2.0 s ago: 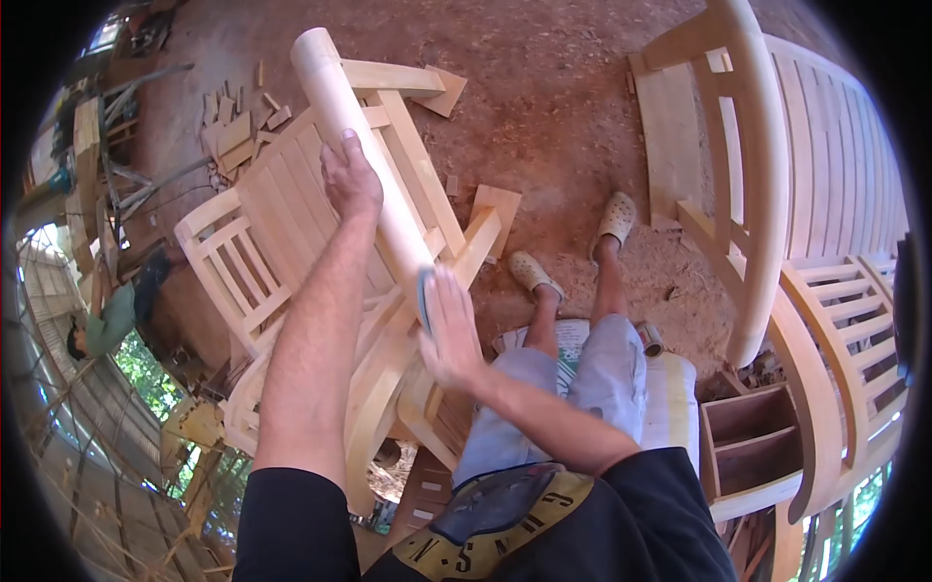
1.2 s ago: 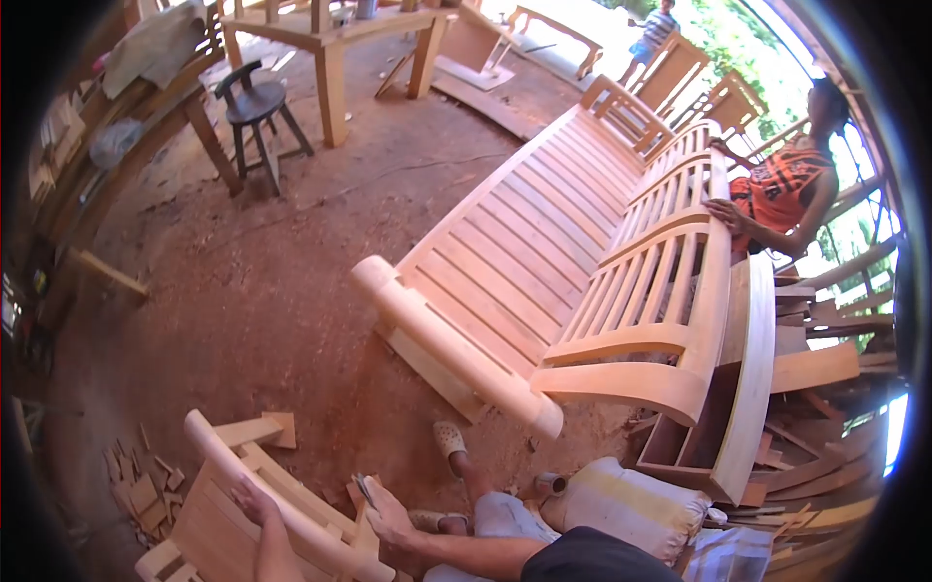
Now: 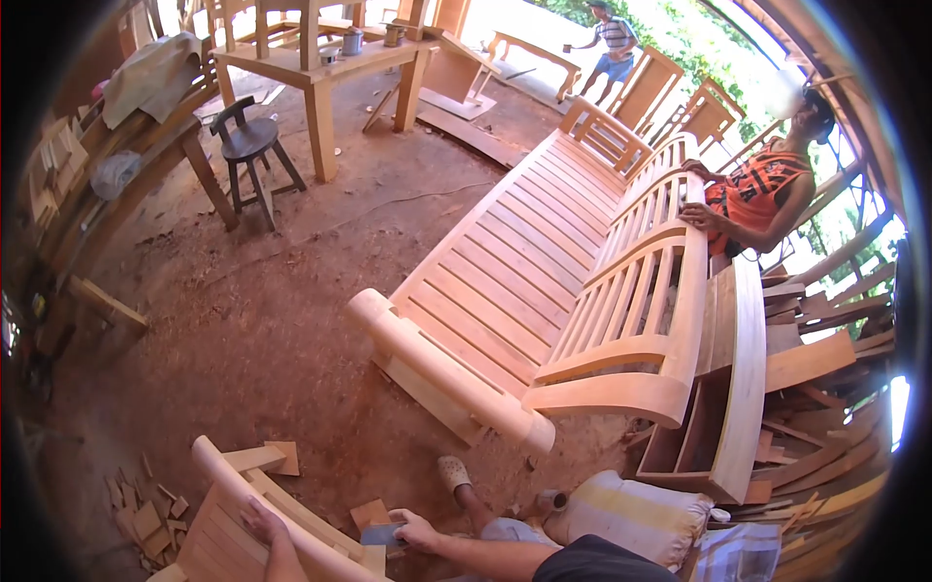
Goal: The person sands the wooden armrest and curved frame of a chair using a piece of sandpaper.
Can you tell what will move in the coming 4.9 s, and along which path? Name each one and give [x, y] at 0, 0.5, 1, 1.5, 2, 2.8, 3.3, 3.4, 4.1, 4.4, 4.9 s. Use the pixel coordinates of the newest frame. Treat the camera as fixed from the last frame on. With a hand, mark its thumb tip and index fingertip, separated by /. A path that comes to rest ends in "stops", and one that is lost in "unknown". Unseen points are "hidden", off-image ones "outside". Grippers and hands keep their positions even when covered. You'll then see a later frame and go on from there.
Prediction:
blue-grey sandpaper piece: [380, 534] [373, 567] [380, 566] [372, 563] [356, 574] [343, 560] [348, 565] [363, 578] [362, 579] [353, 575] [349, 567]
right hand: [393, 532]/[388, 517] [395, 573]/[377, 558] [388, 570]/[383, 563] [381, 569]/[364, 553] outside/[352, 564] [344, 576]/[342, 550] outside/[343, 555] outside/[360, 572] outside/[356, 568] outside/[349, 565] outside/[342, 558]

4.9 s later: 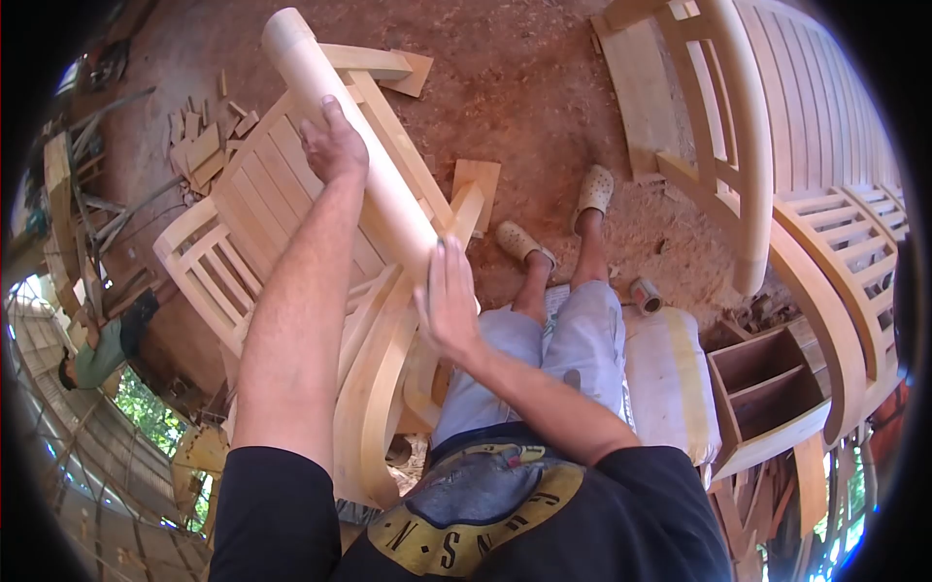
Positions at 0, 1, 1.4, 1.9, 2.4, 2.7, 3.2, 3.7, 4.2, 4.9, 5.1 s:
blue-grey sandpaper piece: [437, 260] [451, 290] [458, 285] [426, 233] [433, 262] [425, 238] [421, 239] [401, 203] [426, 251] [422, 257] [404, 211]
right hand: [417, 288]/[436, 243] [439, 320]/[455, 278] [440, 315]/[459, 274] [407, 261]/[428, 217] [423, 296]/[433, 256] [407, 275]/[423, 233] [403, 271]/[415, 226] [397, 224]/[407, 179] [419, 282]/[426, 243] [416, 286]/[419, 247] [402, 237]/[412, 193]

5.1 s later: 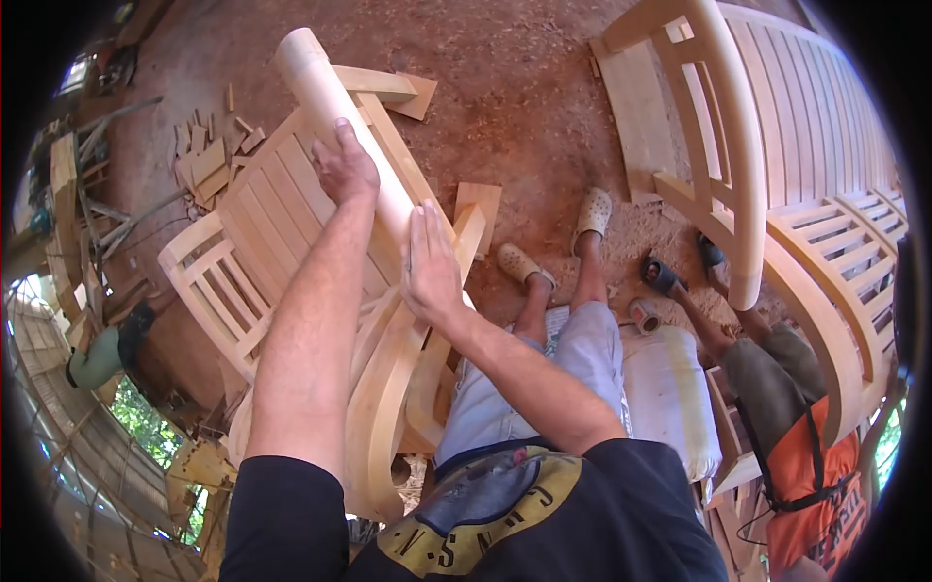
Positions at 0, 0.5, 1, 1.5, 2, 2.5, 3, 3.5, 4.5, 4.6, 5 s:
blue-grey sandpaper piece: [412, 233] [427, 269] [428, 270] [415, 229] [435, 283] [443, 278] [444, 270] [442, 303] [423, 268] [435, 298] [434, 296]
right hand: [410, 257]/[420, 215] [425, 296]/[429, 257] [430, 302]/[428, 263] [415, 255]/[419, 211] [435, 317]/[438, 279] [438, 321]/[445, 284] [437, 295]/[447, 258] [441, 335]/[441, 300] [423, 294]/[425, 256] [440, 326]/[436, 292] [437, 330]/[431, 297]

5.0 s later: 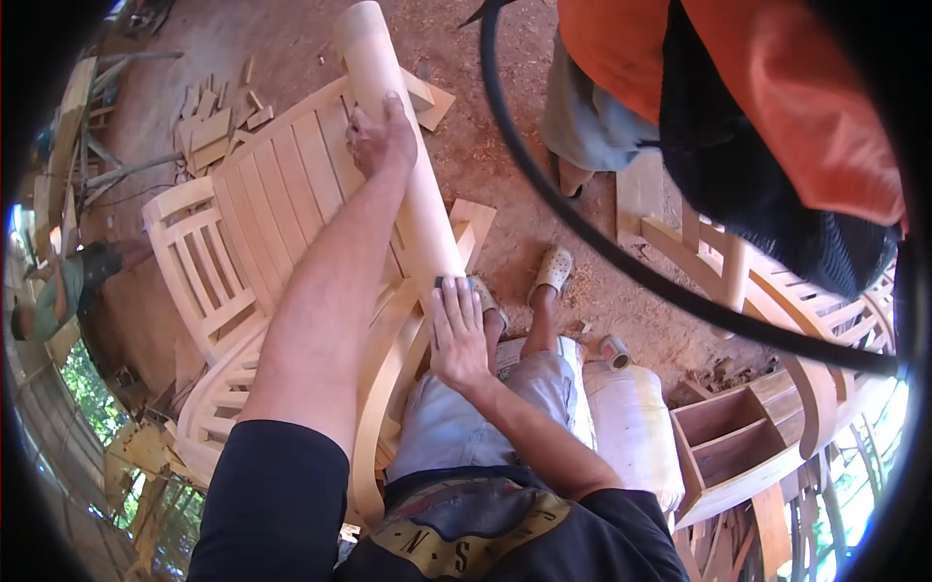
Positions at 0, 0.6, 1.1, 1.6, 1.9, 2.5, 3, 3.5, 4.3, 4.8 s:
blue-grey sandpaper piece: [441, 288] [439, 230] [441, 264] [436, 241] [436, 255] [432, 199] [443, 242] [436, 211] [437, 209] [442, 238]
right hand: [437, 325]/[439, 288] [427, 258]/[444, 213] [436, 297]/[442, 258] [431, 266]/[439, 225] [432, 276]/[442, 237] [423, 218]/[438, 179] [431, 266]/[446, 225] [428, 235]/[445, 194] [430, 236]/[445, 197] [437, 266]/[451, 226]

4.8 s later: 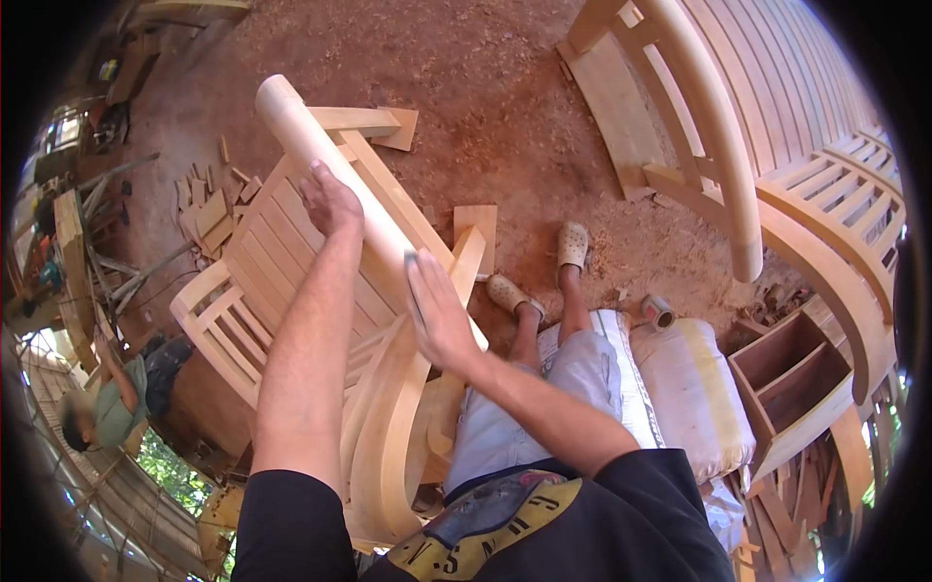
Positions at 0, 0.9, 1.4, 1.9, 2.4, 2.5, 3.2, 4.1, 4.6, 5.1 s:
blue-grey sandpaper piece: [411, 274] [393, 255] [366, 204] [360, 206] [373, 231] [358, 199] [353, 198] [327, 157] [338, 184] [326, 158]
left hand: [316, 162]/[316, 175] [303, 185]/[330, 180] [305, 181]/[326, 177] [310, 175]/[329, 179] [307, 180]/[328, 177] [309, 178]/[328, 176] [309, 182]/[326, 179] stops
right hand: [415, 300]/[414, 260] [401, 284]/[397, 249] [362, 219]/[365, 180] [361, 228]/[363, 189] [376, 249]/[373, 209] [359, 211]/[358, 173] [356, 222]/[353, 183] [330, 172]/[327, 139] [348, 205]/[339, 173] [331, 166]/[325, 136]

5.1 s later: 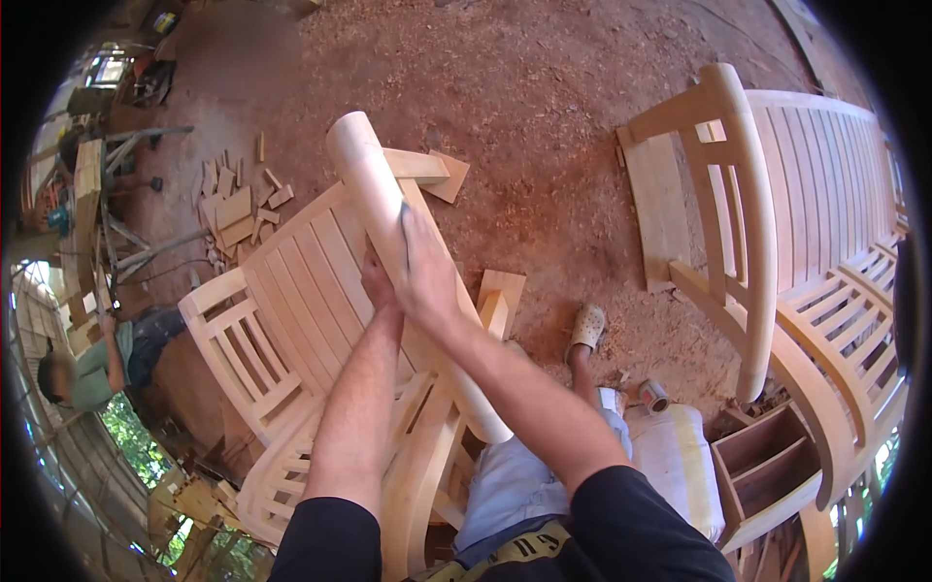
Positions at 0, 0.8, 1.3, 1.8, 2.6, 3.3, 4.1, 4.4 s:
blue-grey sandpaper piece: [405, 231] [398, 199] [387, 200] [382, 207] [366, 143] [378, 175] [376, 165] [383, 183]
right hand: [408, 241]/[408, 206] [398, 222]/[399, 188] [391, 231]/[391, 186] [390, 238]/[387, 189] [372, 190]/[372, 143] [384, 212]/[382, 167] [378, 202]/[383, 153] [382, 207]/[386, 169]

